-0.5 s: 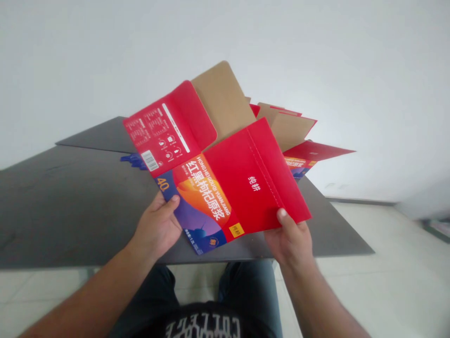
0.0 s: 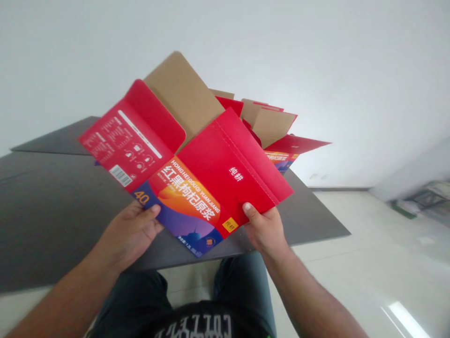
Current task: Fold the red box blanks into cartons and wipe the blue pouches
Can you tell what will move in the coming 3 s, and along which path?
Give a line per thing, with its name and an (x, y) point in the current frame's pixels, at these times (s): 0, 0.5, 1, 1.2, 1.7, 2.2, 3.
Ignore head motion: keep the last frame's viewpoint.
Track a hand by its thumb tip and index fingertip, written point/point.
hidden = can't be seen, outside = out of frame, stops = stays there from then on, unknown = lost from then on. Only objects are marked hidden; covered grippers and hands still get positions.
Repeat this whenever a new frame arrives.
red cardboard carton: (188, 164) (204, 174) (206, 179) (207, 181) (205, 188) (203, 196) (203, 201)
left hand: (166, 202)/(164, 192) (134, 191)/(120, 179) (151, 192)/(133, 161) (146, 187)/(142, 160) (157, 194)/(164, 181) (145, 200)/(153, 208) (150, 213)/(152, 228)
right hand: (244, 200)/(247, 179) (271, 176)/(266, 163) (270, 187)/(266, 176) (274, 191)/(268, 179) (266, 206)/(256, 198) (307, 212)/(258, 194) (254, 194)/(248, 192)

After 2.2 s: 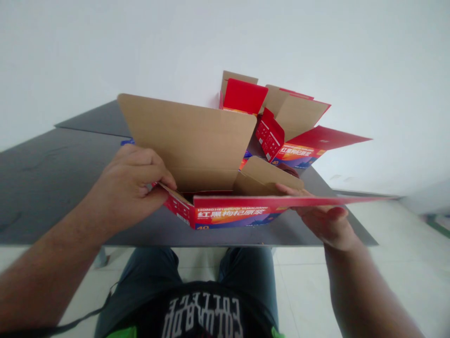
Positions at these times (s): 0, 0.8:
left hand: (166, 181)/(172, 190) (170, 194)/(171, 209)
right hand: (341, 214)/(280, 188) (275, 188)/(267, 186)

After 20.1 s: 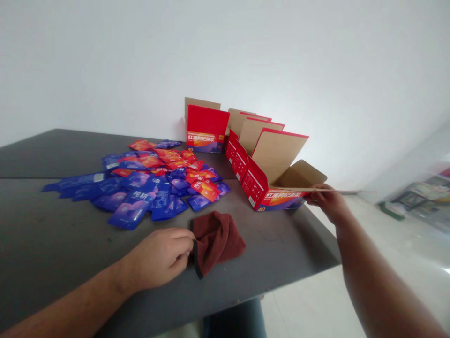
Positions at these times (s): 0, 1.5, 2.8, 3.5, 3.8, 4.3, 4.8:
red cardboard carton: (281, 180) (268, 178) stops
brown cloth with black trim: (217, 240) (202, 242) (205, 235) (197, 236) (189, 235) (193, 222) (180, 228)
blue pouch: (134, 208) (135, 211) (137, 204) (152, 218) (156, 220) (159, 227) (158, 242)
left hand: (184, 249)/(184, 260) (140, 199)/(146, 199) (142, 197)/(144, 196) (154, 208)/(153, 214) (157, 211)/(153, 218) (160, 216)/(148, 227) (168, 227)/(173, 211)
right hand: (311, 190)/(311, 190) (213, 222)/(207, 218) (204, 217)/(200, 215) (203, 254)/(190, 222) (200, 241)/(196, 238) (191, 200)/(194, 199) (187, 204)/(193, 199)

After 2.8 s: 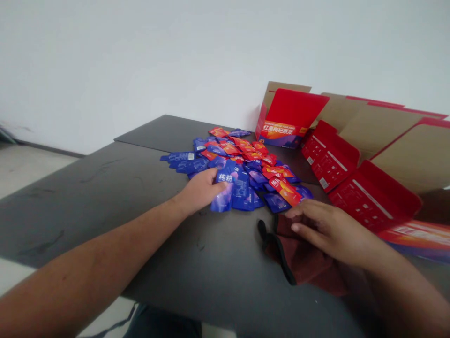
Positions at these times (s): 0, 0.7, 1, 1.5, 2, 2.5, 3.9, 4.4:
brown cloth with black trim: (306, 253) (286, 247) (277, 243) (303, 235) (288, 238) (265, 222) (287, 251) (277, 238)
blue pouch: (224, 189) (236, 207) (238, 210) (241, 218) (245, 237) hidden hidden hidden
left hand: (228, 183)/(227, 182) (239, 197)/(235, 202) (240, 201)/(233, 206) (243, 208)/(230, 214) (259, 226)/(258, 207) (247, 190)/(246, 177) (257, 271)/(270, 252) (256, 225)/(252, 223)
right hand: (294, 226)/(287, 222) (285, 268)/(268, 223) (282, 251)/(276, 245) (296, 205)/(291, 202) (310, 213)/(299, 205) (359, 199)/(304, 217) unknown

